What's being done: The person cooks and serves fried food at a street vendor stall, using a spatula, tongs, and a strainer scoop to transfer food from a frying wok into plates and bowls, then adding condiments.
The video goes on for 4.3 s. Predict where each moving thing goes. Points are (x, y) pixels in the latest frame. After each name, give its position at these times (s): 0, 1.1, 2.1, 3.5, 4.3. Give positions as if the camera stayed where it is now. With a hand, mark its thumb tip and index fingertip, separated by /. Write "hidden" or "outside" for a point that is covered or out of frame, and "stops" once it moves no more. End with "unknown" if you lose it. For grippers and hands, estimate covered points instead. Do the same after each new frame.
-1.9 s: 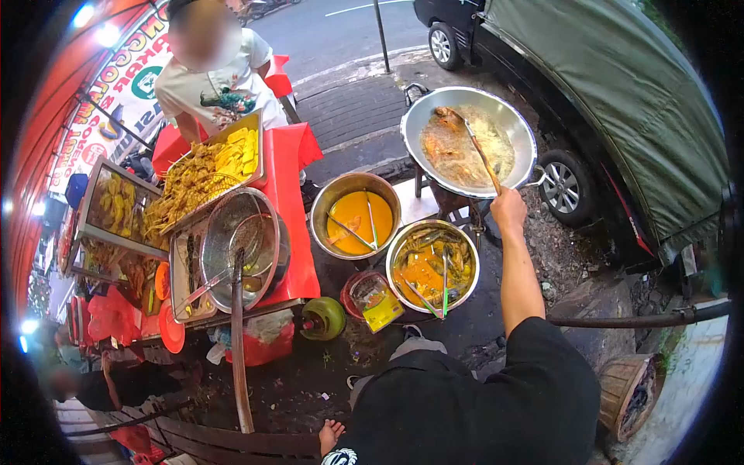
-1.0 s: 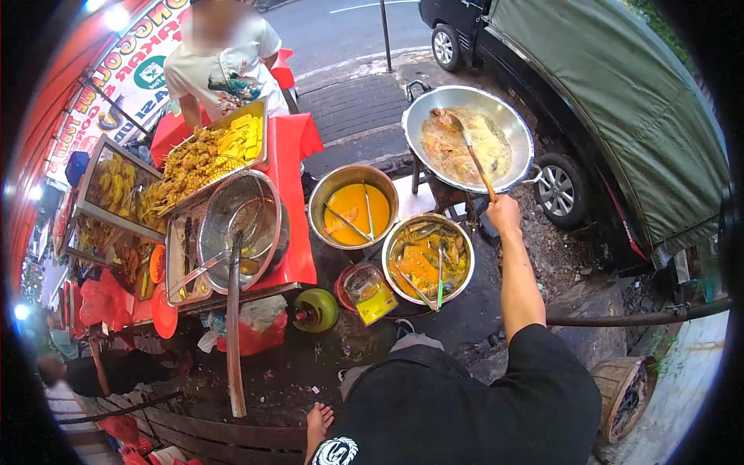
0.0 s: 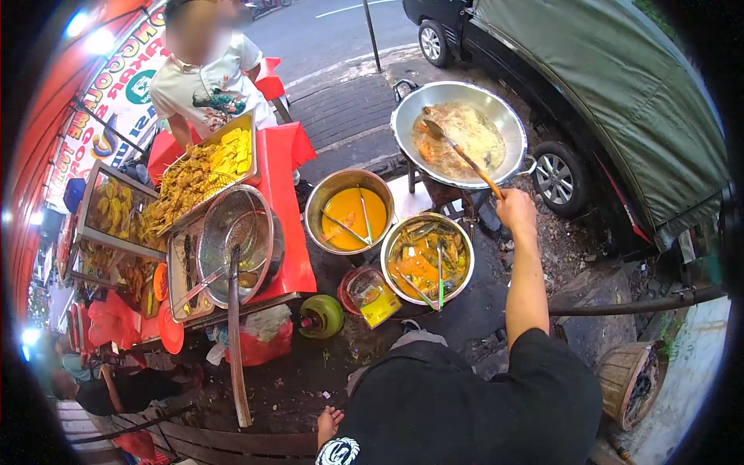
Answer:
long wooden-handled spatula: (465, 157) (467, 155) (460, 148) (246, 339) (245, 333)
long-handled strainer scoop: (234, 305) (234, 305) (234, 305) (229, 326) (233, 310)
left hand: (325, 405)/(332, 407) (322, 403)/(330, 406) (282, 399)/(291, 394) (218, 408)/(225, 385) (265, 387)/(271, 387)
right hand: (503, 201)/(502, 196) (501, 204)/(504, 202) (490, 187)/(493, 184) (262, 413)/(259, 398) (368, 360)/(376, 351)

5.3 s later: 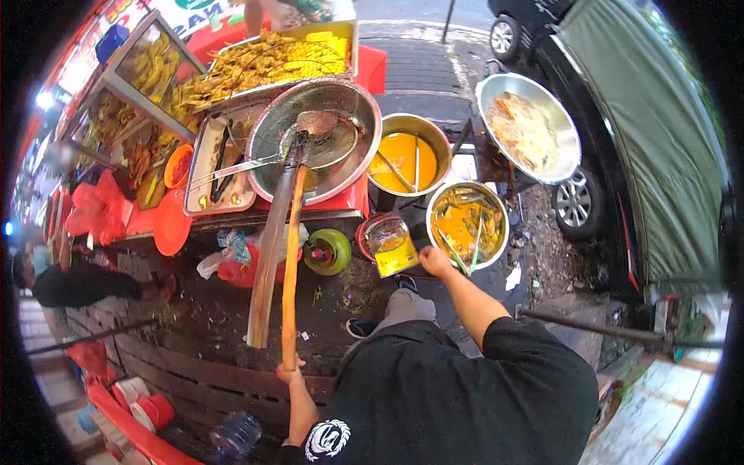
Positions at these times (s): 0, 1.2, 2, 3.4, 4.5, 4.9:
black tongs: (222, 166) (222, 166) (222, 166) (227, 151) (238, 41) (250, 60)
left hand: (289, 357)/(294, 356) (367, 390)/(373, 387) (353, 400)/(357, 398) (204, 360)/(209, 359) (196, 283)/(200, 286) (205, 275)/(211, 277)
right hand: (420, 255)/(422, 256) (430, 181)/(434, 181) (394, 209)/(396, 204) (210, 171)/(240, 157) (226, 41)/(236, 23) (240, 60)/(245, 47)

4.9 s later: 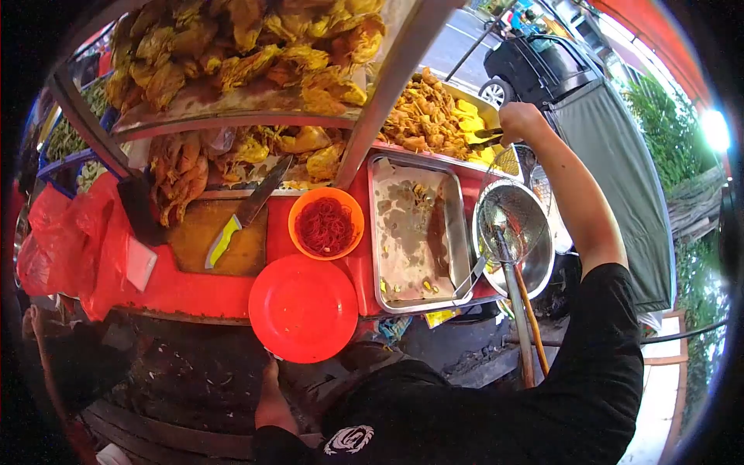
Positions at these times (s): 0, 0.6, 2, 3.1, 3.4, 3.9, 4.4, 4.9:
black tongs: (488, 136) (525, 130) (364, 331) (420, 243) (413, 243) stops
yellow rectangular tempeh slice: hidden hidden (323, 291) (308, 297) stops
left hand: (267, 352)/(273, 354) (261, 346)/(266, 347) (224, 380)/(229, 378) (227, 413)/(231, 415) (230, 418)/(233, 422) (212, 389)/(222, 394) (191, 395)/(200, 403) (166, 397)/(169, 402)
right hand: (509, 146)/(512, 131) (564, 149)/(567, 144) (382, 382)/(398, 364) (417, 287)/(440, 279) (323, 356)/(321, 349) (285, 377)/(292, 368) (255, 370)/(256, 376) (200, 388)/(207, 371)

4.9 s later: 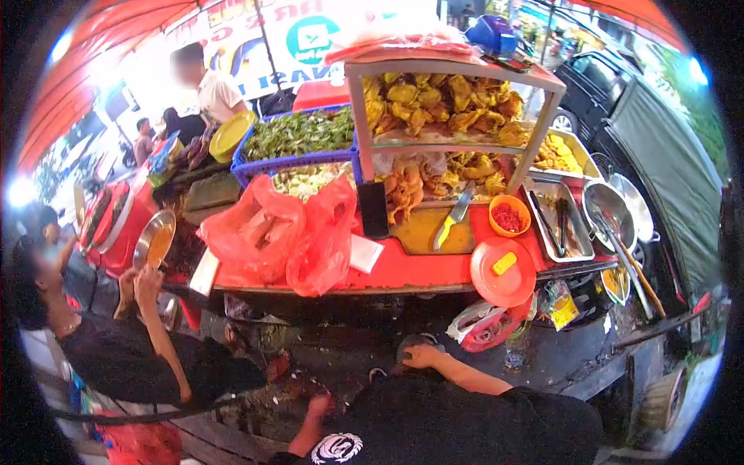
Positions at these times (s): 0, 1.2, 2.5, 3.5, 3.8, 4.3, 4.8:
black smartphone: (372, 209) (372, 209) (372, 209) (373, 210) (374, 212) (375, 241) (364, 234)
left hand: (333, 395)/(333, 401) (358, 367)/(359, 365) (332, 432)/(353, 432) (364, 259)/(360, 245) (342, 267)/(326, 249) (347, 264)/(342, 254) (290, 343)/(287, 338)
right hand: (401, 363)/(404, 351) (442, 335)/(447, 341) (443, 336)/(447, 342) (380, 210)/(391, 197) (380, 208)/(387, 204) (378, 230)/(381, 230) (346, 218)/(347, 218)

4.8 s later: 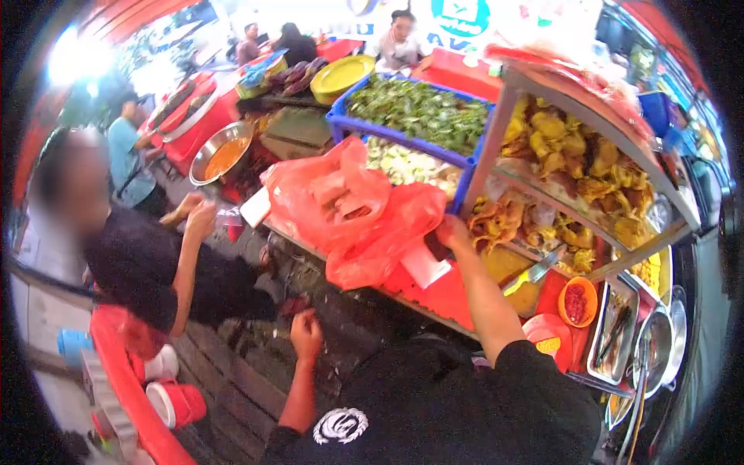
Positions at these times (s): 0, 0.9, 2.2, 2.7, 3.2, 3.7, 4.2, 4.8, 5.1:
black tongs: (611, 332) (611, 332) (611, 332) (611, 332) (611, 332) (611, 332) (611, 332) (617, 322) (613, 311)
left hand: (312, 319)/(312, 313) (328, 351)/(324, 354) (452, 401)/(454, 394) (440, 398)/(439, 394) (430, 384)/(424, 379) (405, 343)/(401, 346) (405, 338)/(402, 337) (395, 355)/(392, 356) (385, 352)/(383, 354)
right hand: (428, 222)/(429, 222) (426, 358)/(426, 353) (517, 436)/(515, 438) (513, 435)/(512, 430) (517, 418)/(514, 417) (480, 411)/(482, 408) (565, 385)/(563, 384) (608, 333)/(615, 344) (605, 339)/(595, 344)

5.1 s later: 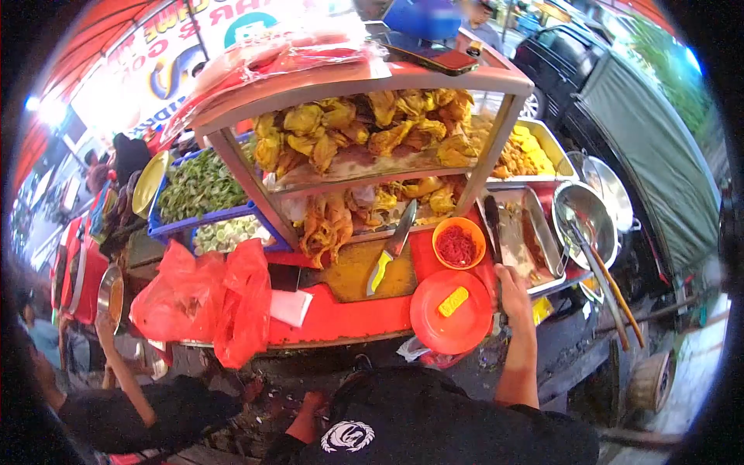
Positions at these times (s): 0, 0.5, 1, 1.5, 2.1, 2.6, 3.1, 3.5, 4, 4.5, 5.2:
black tongs: (494, 232) (425, 226) (411, 245) (465, 356) (489, 351) (515, 268) (512, 271) (514, 269) (447, 245) (409, 208) (461, 261)
yellow marinated chicken piece: hidden (435, 195) (424, 192) (457, 297) (453, 302) stops
yellow-handled knife: (392, 248) (392, 248) (392, 248) (392, 248) (392, 248) (394, 252) (401, 229) (404, 221) (403, 229) stops
left hand: (328, 387)/(329, 389) (307, 353)/(309, 355) (305, 380)/(310, 383) (320, 357)/(323, 362) (367, 360)/(360, 369) (390, 286)/(378, 270) (400, 259)/(388, 242) (409, 238)/(396, 227) (376, 311)/(369, 318) (326, 371)/(326, 381) (330, 397)/(336, 407)
right hand: (500, 266)/(495, 274) (428, 219)/(417, 226) (409, 248)/(401, 258) (471, 370)/(459, 380) (507, 370)/(495, 382) (521, 298)/(529, 292) (521, 299)/(527, 301) (524, 296)/(530, 295) (466, 272)/(475, 271) (412, 224)/(424, 234) (476, 289)/(481, 282)

